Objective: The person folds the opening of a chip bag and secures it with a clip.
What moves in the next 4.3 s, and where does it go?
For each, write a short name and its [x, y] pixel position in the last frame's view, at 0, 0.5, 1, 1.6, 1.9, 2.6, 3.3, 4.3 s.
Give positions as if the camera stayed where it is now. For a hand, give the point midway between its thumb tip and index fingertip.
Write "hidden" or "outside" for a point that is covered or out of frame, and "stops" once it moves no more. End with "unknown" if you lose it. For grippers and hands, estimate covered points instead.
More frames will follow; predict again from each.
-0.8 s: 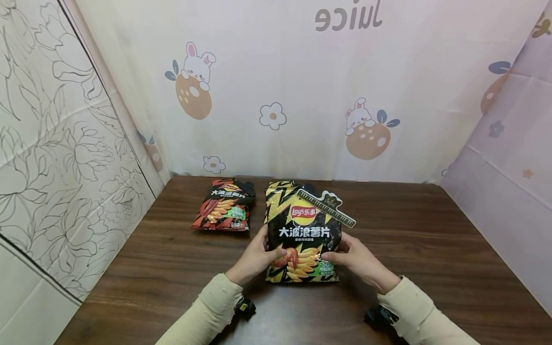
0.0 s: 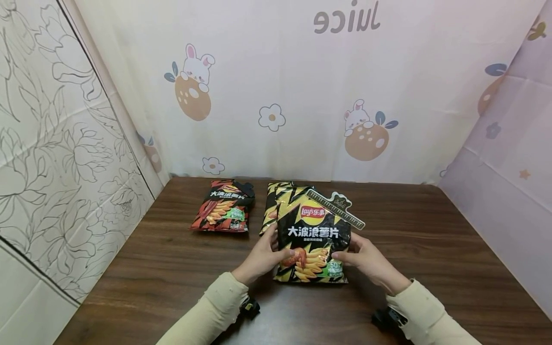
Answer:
black and yellow chip bag with clip: [312, 238] [324, 233] [338, 232] [350, 229] [357, 225] [365, 220] stops
left hand: [294, 235] [305, 240] [317, 240] [329, 238] [334, 237] [343, 236] [347, 234] [354, 237]
right hand: [341, 244] [354, 243] [367, 241] [381, 236] [387, 233] [393, 226] [393, 220] [403, 215]

